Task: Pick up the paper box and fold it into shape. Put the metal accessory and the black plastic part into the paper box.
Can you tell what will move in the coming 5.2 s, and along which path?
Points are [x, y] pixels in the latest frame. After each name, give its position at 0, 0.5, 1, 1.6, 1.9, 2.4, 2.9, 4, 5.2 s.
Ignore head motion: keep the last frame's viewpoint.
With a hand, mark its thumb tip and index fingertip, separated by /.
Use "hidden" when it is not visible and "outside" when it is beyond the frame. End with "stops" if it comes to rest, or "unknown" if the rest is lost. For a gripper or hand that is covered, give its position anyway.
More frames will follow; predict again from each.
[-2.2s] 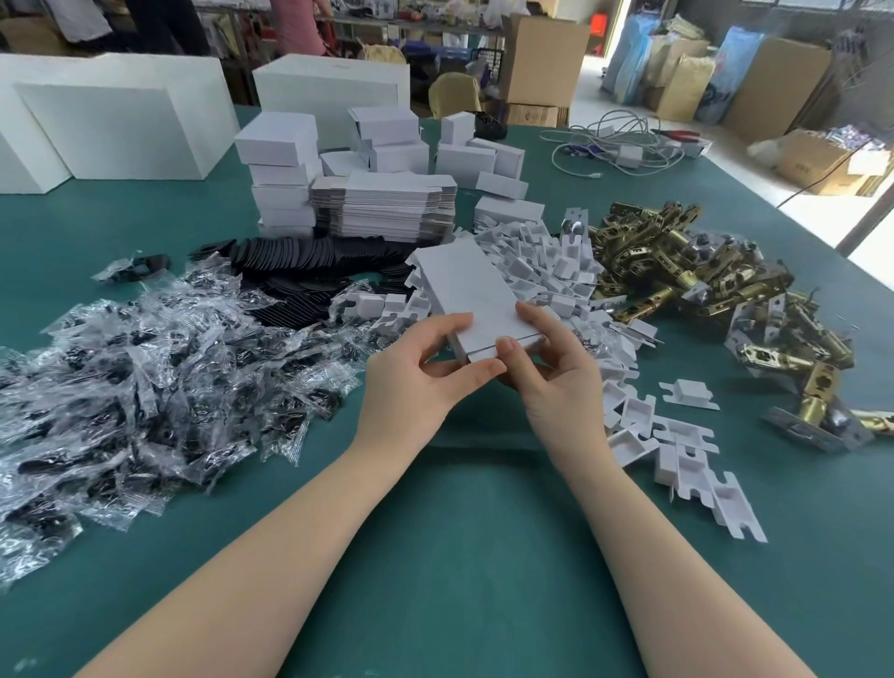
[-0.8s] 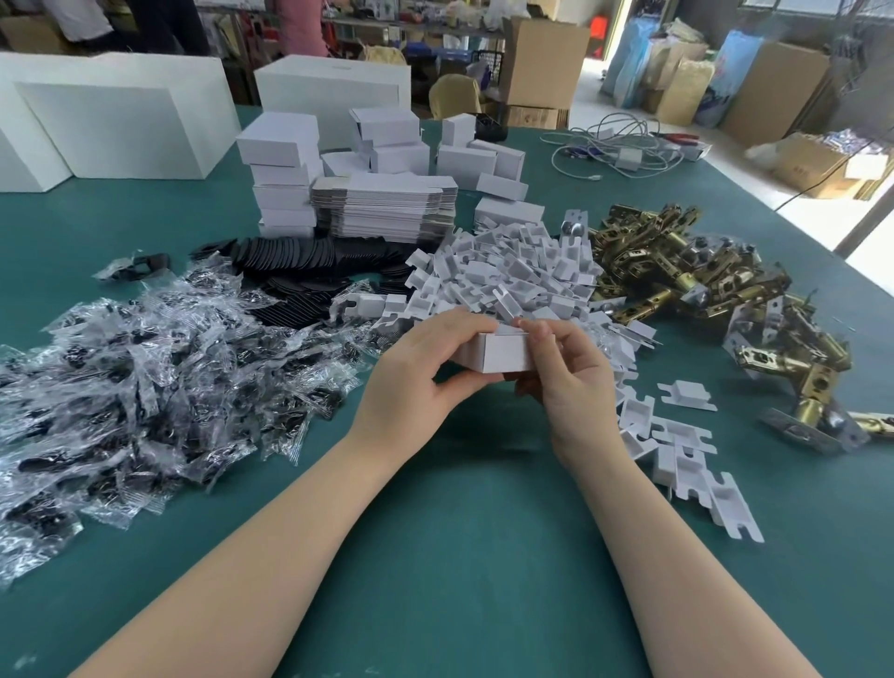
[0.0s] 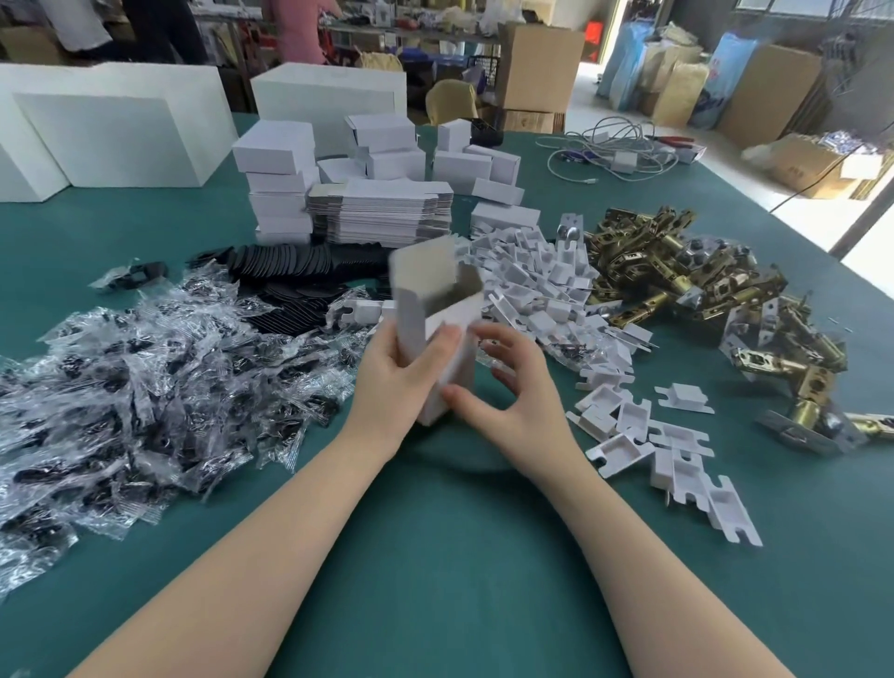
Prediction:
white paper box: [439, 335] [483, 351] [481, 348] [479, 345] [478, 344] [479, 348] [480, 343] stops
brass door latch: [809, 401] [809, 401] [705, 354] [570, 293] [499, 261] hidden hidden hidden hidden
white plastic insert: [602, 401] [602, 401] [602, 401] [602, 401] [602, 401] [602, 401] [599, 399] [515, 280] hidden
left hand: [460, 331]/[438, 324] [475, 374]/[467, 332] unknown
right hand: [440, 394]/[471, 329] [521, 331]/[536, 307] unknown

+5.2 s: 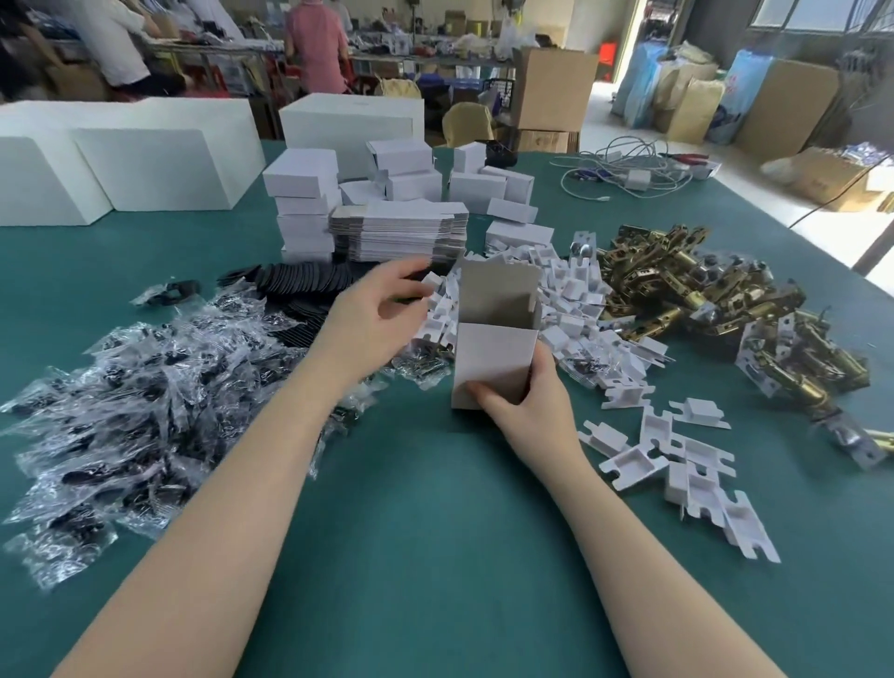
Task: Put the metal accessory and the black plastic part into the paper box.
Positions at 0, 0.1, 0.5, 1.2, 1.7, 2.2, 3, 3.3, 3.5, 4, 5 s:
black plastic plate: hidden hidden hidden hidden hidden hidden [329, 258] [323, 250] [329, 251] [356, 211] [497, 279]
left hand: [420, 307]/[428, 258] [381, 260]/[387, 226] [372, 283]/[380, 269] [394, 278]/[385, 283] [397, 299]/[403, 298] [343, 256]/[361, 238] [352, 267]/[348, 246] [317, 230]/[312, 227] [321, 232]/[315, 230] [361, 216]/[367, 219] [495, 268]/[494, 265]
right hand: [473, 390]/[505, 340] [474, 388]/[505, 338] [470, 383]/[504, 337] [469, 382]/[503, 336] [469, 383]/[502, 335] [469, 382]/[501, 334] [468, 385]/[503, 339] [468, 384]/[502, 336] [468, 383]/[502, 336] [468, 383]/[503, 336] [497, 349]/[515, 324]

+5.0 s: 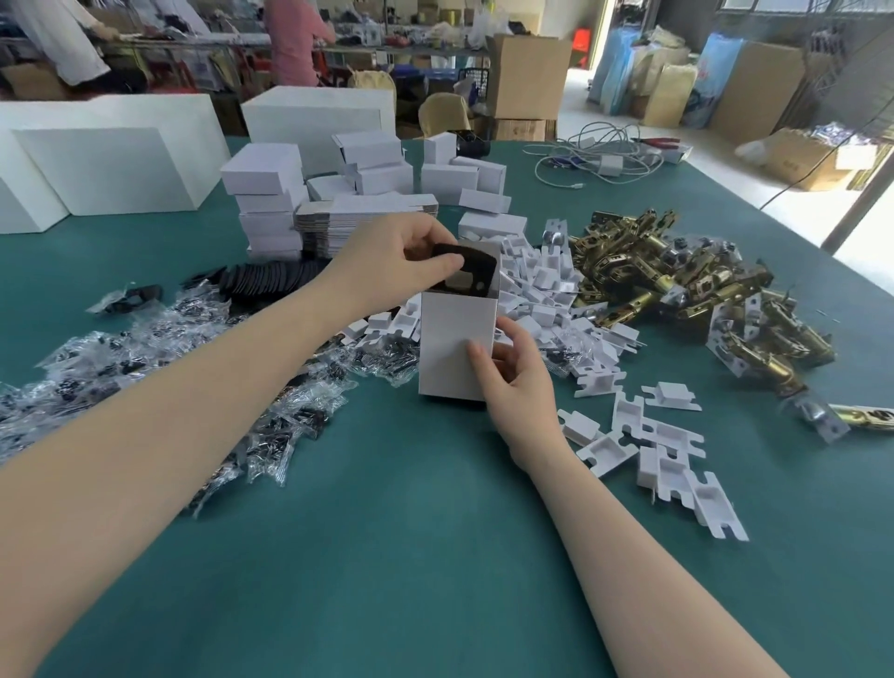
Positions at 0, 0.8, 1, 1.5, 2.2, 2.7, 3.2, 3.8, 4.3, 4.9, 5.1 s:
small clear bag of screws: [390, 356] [390, 356] [390, 356] [390, 356] [394, 360] [381, 293] [469, 273] [468, 283] hidden hidden hidden
left hand: [460, 258]/[459, 255] [457, 291]/[450, 306] [457, 293]/[453, 299] [456, 293]/[458, 306] [385, 374]/[388, 342] [380, 271]/[378, 276] [462, 250]/[460, 249] [456, 264]/[473, 262] [476, 288]/[468, 294] [487, 284]/[472, 305] [448, 300]/[427, 246]

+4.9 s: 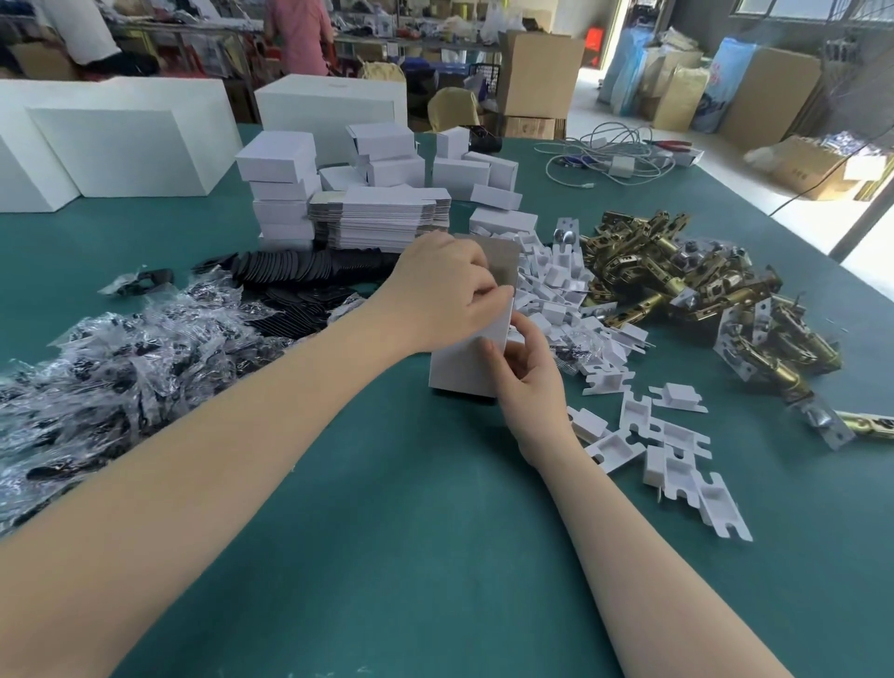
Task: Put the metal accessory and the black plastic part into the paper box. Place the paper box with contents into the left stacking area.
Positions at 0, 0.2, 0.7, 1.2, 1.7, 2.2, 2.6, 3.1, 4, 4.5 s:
white paper box: [471, 338] [472, 333] [471, 344] [469, 343] [468, 344] [468, 344] [467, 346] [467, 330] [274, 65] [282, 128]
left hand: [501, 279]/[484, 300] [462, 294]/[442, 239] [446, 311]/[464, 298] [453, 299]/[462, 277] [457, 312]/[472, 294] [451, 312]/[461, 294] [456, 311]/[466, 297] [462, 363]/[445, 328] [249, 79]/[249, 91] [236, 112]/[233, 125]
right hand: [480, 338]/[498, 310] [484, 345]/[501, 304] [502, 316]/[491, 311] [507, 300]/[499, 283] [494, 323]/[494, 306] [491, 309]/[491, 302] [481, 337]/[488, 305] [469, 369]/[473, 317] [475, 352]/[467, 338] [473, 366]/[463, 354]

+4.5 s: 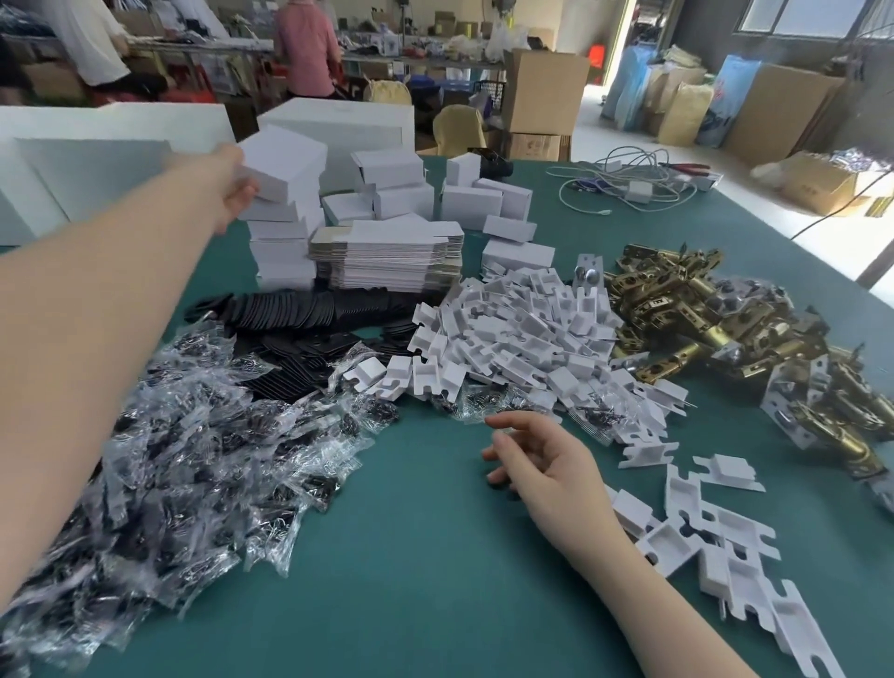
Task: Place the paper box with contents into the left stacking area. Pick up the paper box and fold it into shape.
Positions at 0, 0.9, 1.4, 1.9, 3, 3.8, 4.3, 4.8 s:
white paper box: [390, 228] [395, 231] [556, 272] [507, 354] [492, 348] [490, 361] [524, 375] [524, 382]
left hand: [232, 146]/[230, 159] [354, 225]/[379, 225] [495, 302]/[504, 284] [469, 405]/[471, 359] [493, 437]/[449, 360] [483, 418]/[469, 375] [487, 434]/[490, 356] [516, 398]/[491, 361]
right hand: [496, 437]/[485, 425] [496, 437]/[487, 428] [572, 393]/[527, 400] [556, 407]/[545, 386] [516, 441]/[541, 386] [508, 436]/[513, 411] [558, 424]/[574, 374] [560, 421]/[540, 377]

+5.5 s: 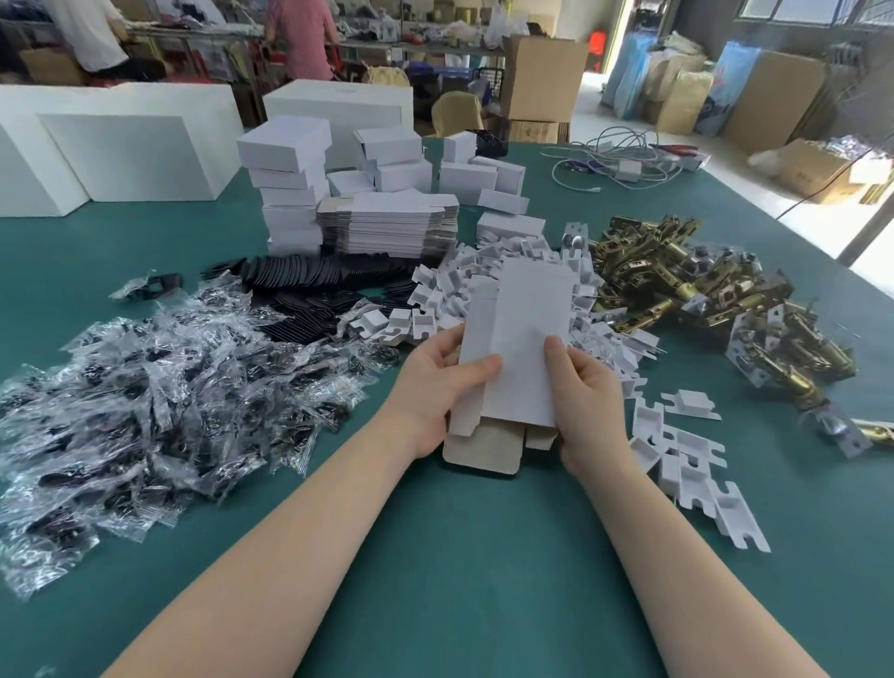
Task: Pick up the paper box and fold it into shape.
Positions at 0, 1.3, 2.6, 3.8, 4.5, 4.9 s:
white paper box: [511, 356] [486, 336] [500, 345] [495, 340] [505, 340] [510, 344]
left hand: [497, 358]/[493, 330] [492, 335]/[477, 291] [488, 355]/[491, 315] [476, 340]/[478, 314] [497, 352]/[508, 342] [500, 362]/[511, 339]
right hand: [547, 335]/[521, 359] [520, 356]/[529, 315] [540, 357]/[525, 329] [522, 386]/[516, 367] [541, 342]/[545, 327] [539, 348]/[549, 339]

